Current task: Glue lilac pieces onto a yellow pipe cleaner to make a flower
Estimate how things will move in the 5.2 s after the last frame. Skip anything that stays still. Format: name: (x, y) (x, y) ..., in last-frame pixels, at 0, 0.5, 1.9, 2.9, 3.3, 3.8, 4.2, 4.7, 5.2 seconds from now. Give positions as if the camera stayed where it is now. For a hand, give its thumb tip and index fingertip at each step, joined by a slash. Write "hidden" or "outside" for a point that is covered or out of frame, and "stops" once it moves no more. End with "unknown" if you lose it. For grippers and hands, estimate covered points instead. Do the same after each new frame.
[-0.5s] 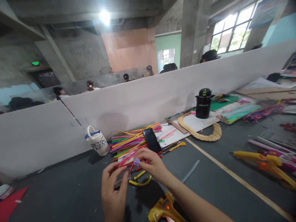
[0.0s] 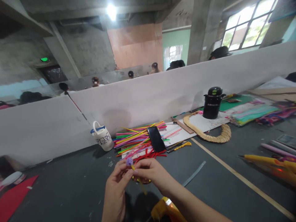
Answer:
lilac flower on yellow pipe cleaner: (130, 163) (129, 174) (138, 197) (134, 187) (132, 178) (133, 178) stops
left hand: (131, 168)/(131, 167) (132, 176)/(131, 174) (134, 193)/(142, 193) (135, 183)/(137, 191) (132, 173)/(134, 188) (132, 173)/(137, 187) (133, 176)/(138, 183) (136, 177)/(138, 184) (139, 180)/(137, 185)
right hand: (130, 171)/(133, 177) (139, 175)/(138, 175) (143, 187)/(142, 195) (143, 185)/(141, 192) (140, 180)/(137, 184) (142, 178)/(138, 183) (142, 178)/(141, 185) (141, 179)/(138, 183) (141, 178)/(139, 183)

